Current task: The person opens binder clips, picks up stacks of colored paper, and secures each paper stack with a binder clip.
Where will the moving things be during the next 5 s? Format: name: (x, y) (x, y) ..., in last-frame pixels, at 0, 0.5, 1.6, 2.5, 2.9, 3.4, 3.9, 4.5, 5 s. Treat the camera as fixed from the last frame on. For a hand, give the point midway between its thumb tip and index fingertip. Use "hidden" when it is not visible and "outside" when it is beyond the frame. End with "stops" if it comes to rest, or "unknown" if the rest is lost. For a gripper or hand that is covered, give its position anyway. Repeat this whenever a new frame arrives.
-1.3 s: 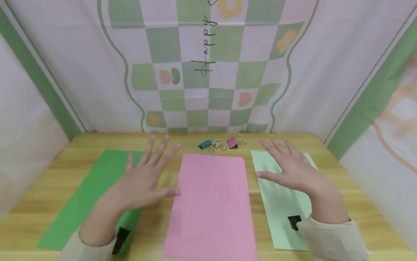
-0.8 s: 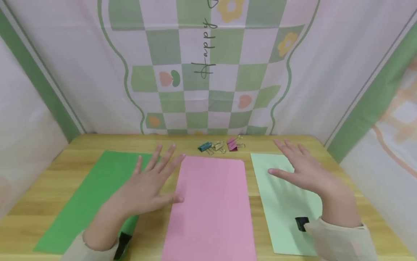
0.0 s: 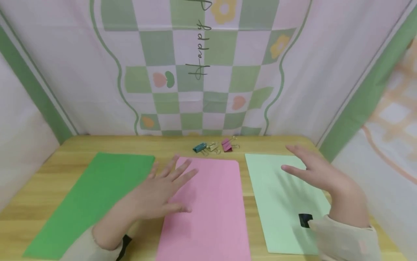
left hand: (204, 187) (224, 193) (256, 211) (275, 226) (285, 235) stops
right hand: (293, 155) (286, 157) (269, 150) (256, 140) (256, 133) (254, 132) (249, 135) (243, 136) (244, 138)

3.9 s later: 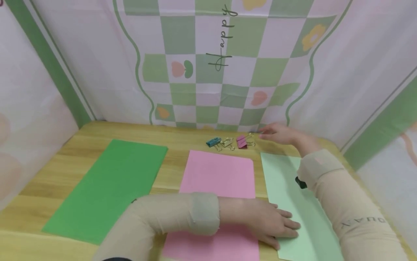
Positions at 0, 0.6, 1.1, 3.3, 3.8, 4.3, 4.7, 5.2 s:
pink binder clip: (242, 142) (242, 142) (244, 142) hidden (292, 165) (292, 166) (292, 167) (290, 169)

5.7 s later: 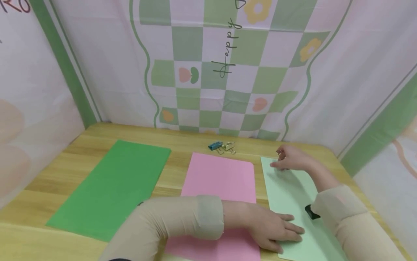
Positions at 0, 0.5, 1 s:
pink binder clip: (282, 164) (286, 168) (293, 159)
right hand: (282, 158) (294, 159) (310, 154)

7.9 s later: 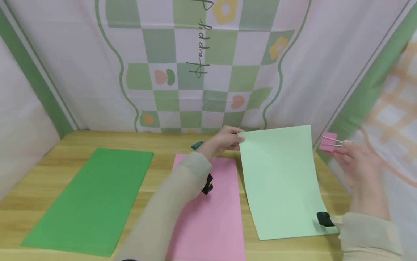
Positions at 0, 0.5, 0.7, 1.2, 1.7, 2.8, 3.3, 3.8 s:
pink binder clip: hidden hidden (312, 146) (311, 145) (306, 148) (311, 153) (312, 161) (311, 166)
light green paper stack: (283, 185) (277, 183) (276, 182) (275, 182) (276, 181) (283, 184) (288, 193) (287, 197)
left hand: (254, 136) (249, 135) (249, 135) (248, 134) (249, 134) (256, 139) (259, 145) (259, 149)

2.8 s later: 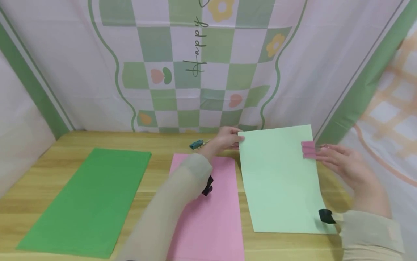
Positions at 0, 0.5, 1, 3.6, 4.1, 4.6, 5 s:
pink binder clip: (309, 150) (310, 159) (309, 164) (305, 169) stops
light green paper stack: (282, 183) (287, 192) (286, 196) (296, 188) stops
left hand: (254, 137) (257, 143) (257, 148) (252, 159) (224, 182) (211, 195) (209, 199)
right hand: (334, 150) (327, 159) (324, 164) unknown

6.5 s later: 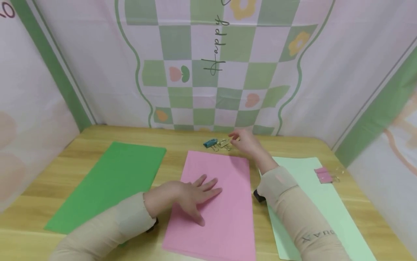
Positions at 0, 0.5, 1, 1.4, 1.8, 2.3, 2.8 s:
yellow binder clip: (223, 144) (223, 143) (226, 149) (229, 150) (232, 154) stops
right hand: (239, 138) (236, 142) (236, 145) (237, 143) (241, 147) (236, 149) (238, 151)

